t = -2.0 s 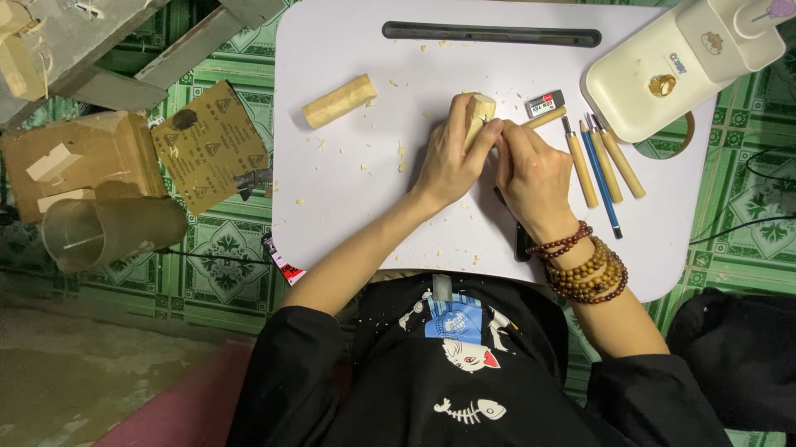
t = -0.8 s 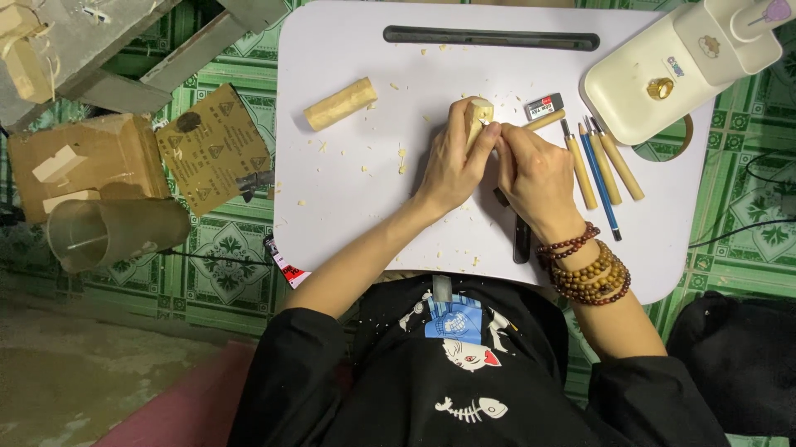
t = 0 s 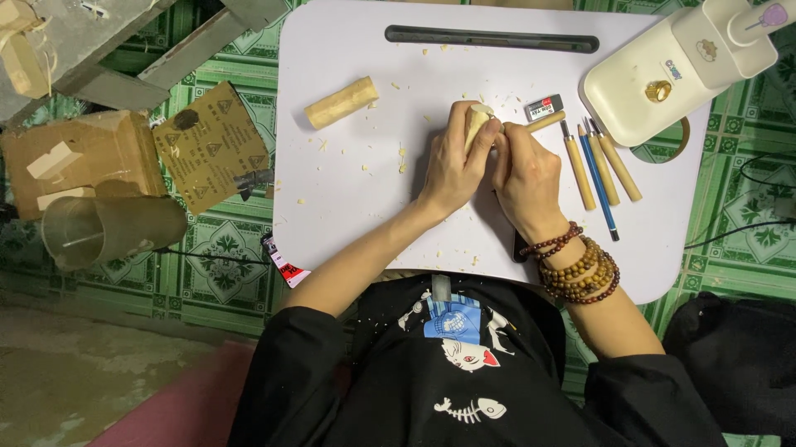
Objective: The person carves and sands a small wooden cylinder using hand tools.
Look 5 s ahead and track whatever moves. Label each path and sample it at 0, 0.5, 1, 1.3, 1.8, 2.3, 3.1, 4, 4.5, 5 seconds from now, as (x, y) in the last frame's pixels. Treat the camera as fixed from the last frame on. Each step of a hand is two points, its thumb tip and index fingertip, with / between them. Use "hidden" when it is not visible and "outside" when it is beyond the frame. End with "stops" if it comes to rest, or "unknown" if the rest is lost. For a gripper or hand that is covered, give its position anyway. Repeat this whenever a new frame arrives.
left hand: (493, 122)/(488, 113) (487, 122)/(487, 104) (496, 131)/(491, 114) (498, 133)/(489, 117) (502, 136)/(492, 125) (498, 128)/(488, 125) (498, 129)/(489, 121) (509, 135)/(489, 138) (502, 138)/(491, 124) (498, 130)/(491, 123)
right hand: (500, 135)/(497, 134) (502, 131)/(503, 125) (501, 136)/(499, 129) (503, 136)/(501, 131) (504, 139)/(503, 134) (501, 137)/(500, 133) (508, 135)/(505, 135) (515, 127)/(512, 125) (504, 140)/(506, 133) (508, 139)/(506, 134)

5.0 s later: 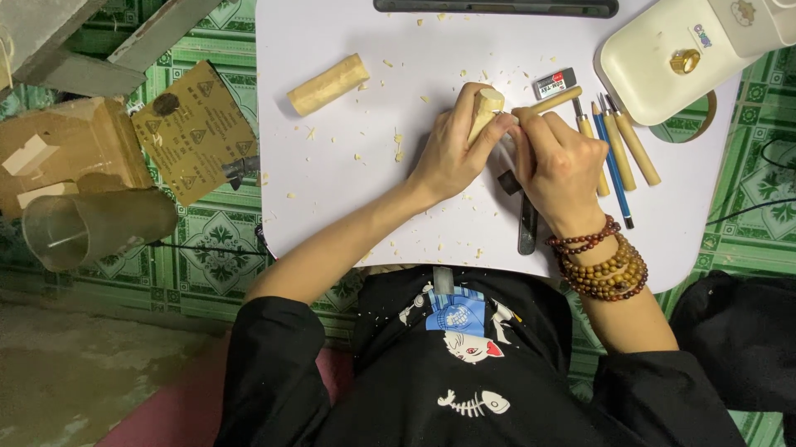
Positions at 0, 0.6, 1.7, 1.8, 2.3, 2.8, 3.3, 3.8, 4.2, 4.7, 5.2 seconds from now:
small metal-bladed carving knife: (511, 117) (510, 114) (514, 113) (514, 115) (510, 116) (513, 109) (509, 117) (513, 119) (522, 107) (515, 116) (539, 100)
right hand: (516, 124)/(514, 117) (513, 124)/(511, 116) (522, 116)/(520, 115) (521, 118)/(520, 116) (519, 119)/(519, 122) (520, 116)/(519, 116) (512, 118)/(517, 124) (514, 118)/(522, 124) (521, 112)/(524, 110) (513, 122)/(517, 122) (538, 104)/(535, 104)

